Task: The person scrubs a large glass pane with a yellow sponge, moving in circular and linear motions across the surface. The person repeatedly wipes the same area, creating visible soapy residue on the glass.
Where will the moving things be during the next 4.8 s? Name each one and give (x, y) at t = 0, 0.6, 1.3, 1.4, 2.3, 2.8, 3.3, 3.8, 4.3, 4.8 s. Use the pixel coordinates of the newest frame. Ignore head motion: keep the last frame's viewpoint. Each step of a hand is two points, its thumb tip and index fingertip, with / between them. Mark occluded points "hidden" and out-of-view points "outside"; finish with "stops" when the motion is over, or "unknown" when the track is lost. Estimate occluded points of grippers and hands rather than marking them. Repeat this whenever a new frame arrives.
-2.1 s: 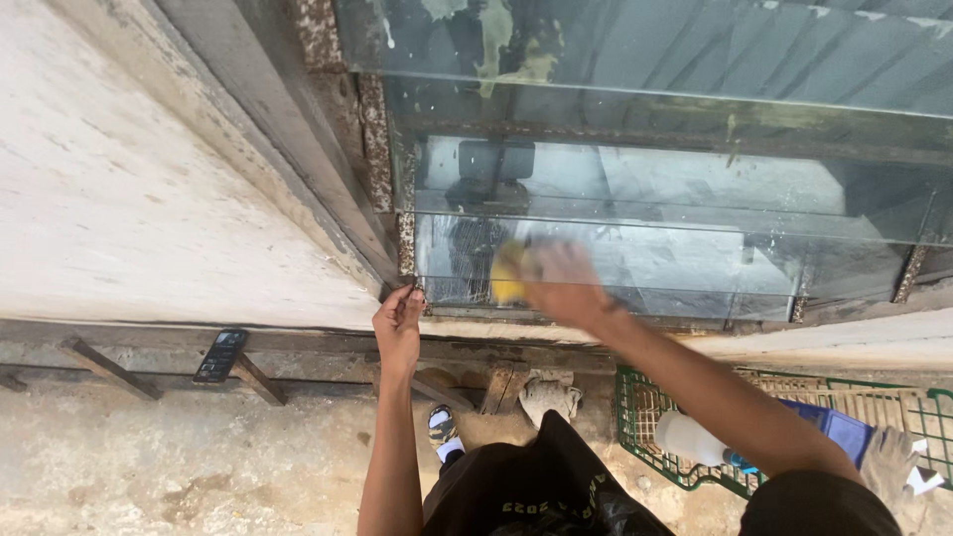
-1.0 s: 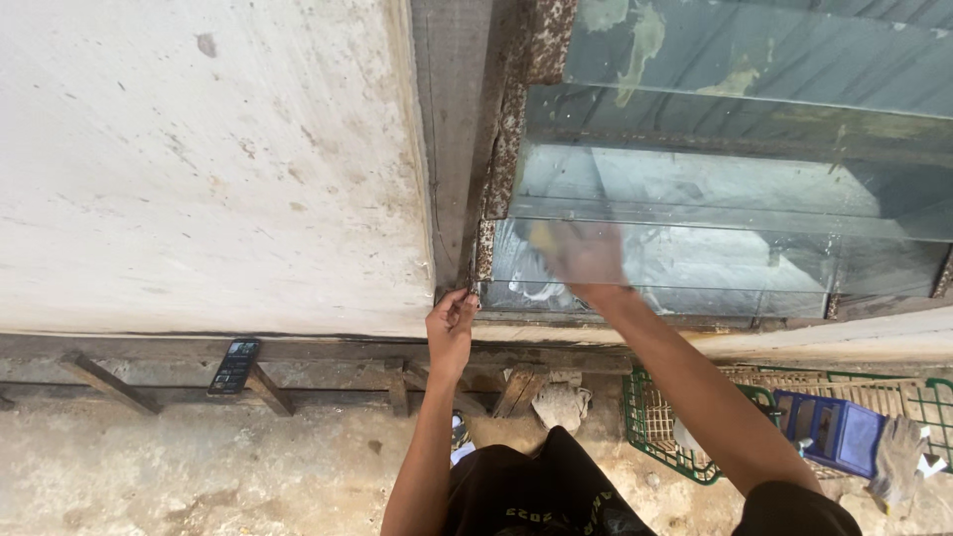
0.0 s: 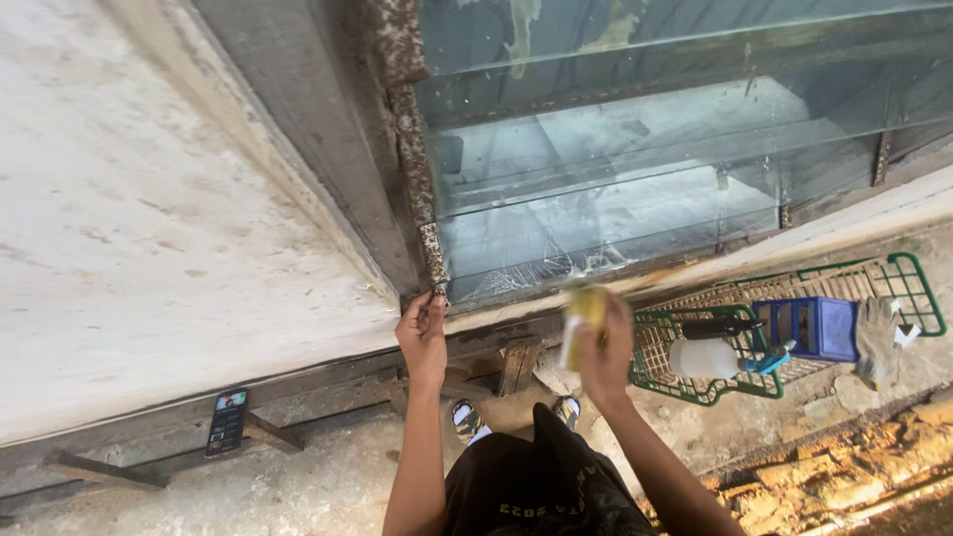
yellow sponge: (584, 320) (520, 328) (485, 243) (485, 237) (476, 291) (468, 270) (527, 235) (539, 260) (523, 252) (527, 234)
right hand: (586, 317)/(586, 292) (540, 319)/(529, 307) (489, 266)/(460, 255) (488, 268)/(464, 248) (466, 287)/(444, 275) (474, 245)/(457, 248) (520, 239)/(510, 226) (543, 303)/(503, 241) (505, 263)/(510, 220) (499, 237)/(500, 229)

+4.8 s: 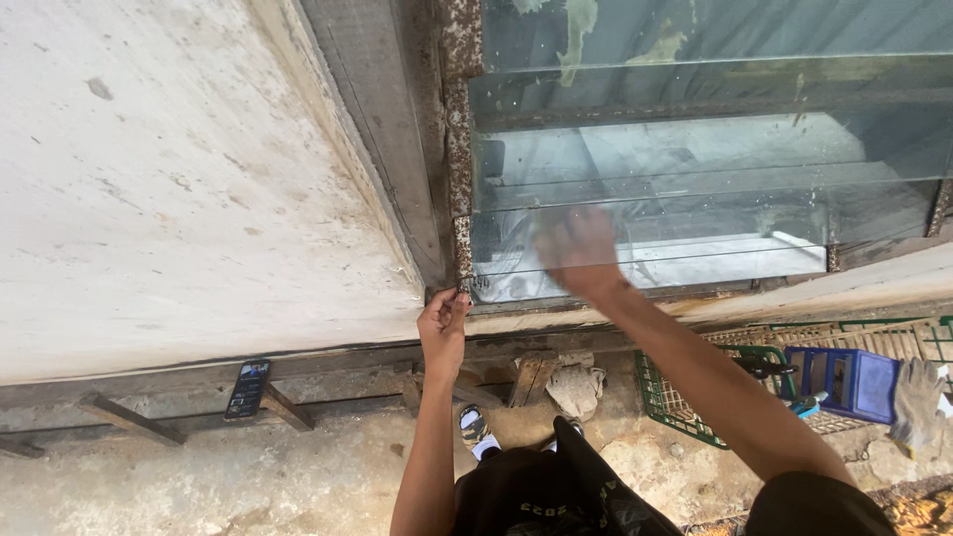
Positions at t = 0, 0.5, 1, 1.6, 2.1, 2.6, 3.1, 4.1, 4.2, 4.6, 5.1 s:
yellow sponge: (557, 241) (542, 238) (507, 247) (504, 243) (518, 242) (569, 231) (518, 237) (513, 285) (529, 246) (542, 230) (540, 263)
right hand: (530, 241)/(532, 234) (521, 242)/(513, 243) (486, 256)/(494, 249) (491, 265)/(485, 241) (509, 260)/(495, 245) (543, 271)/(557, 240) (499, 270)/(516, 231) (520, 291)/(494, 249) (539, 272)/(511, 232) (540, 258)/(524, 218) (553, 274)/(532, 246)

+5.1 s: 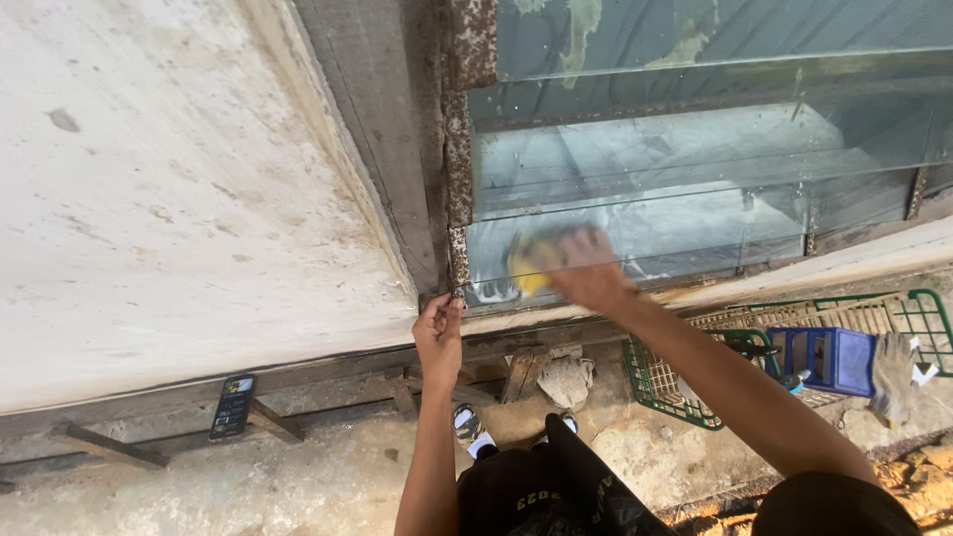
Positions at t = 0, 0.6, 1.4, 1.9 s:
yellow sponge: (535, 264) (548, 256) (510, 261) (490, 241)
right hand: (548, 274)/(526, 247) (558, 278)/(542, 243) (516, 276)/(514, 255) (489, 261)/(475, 245)

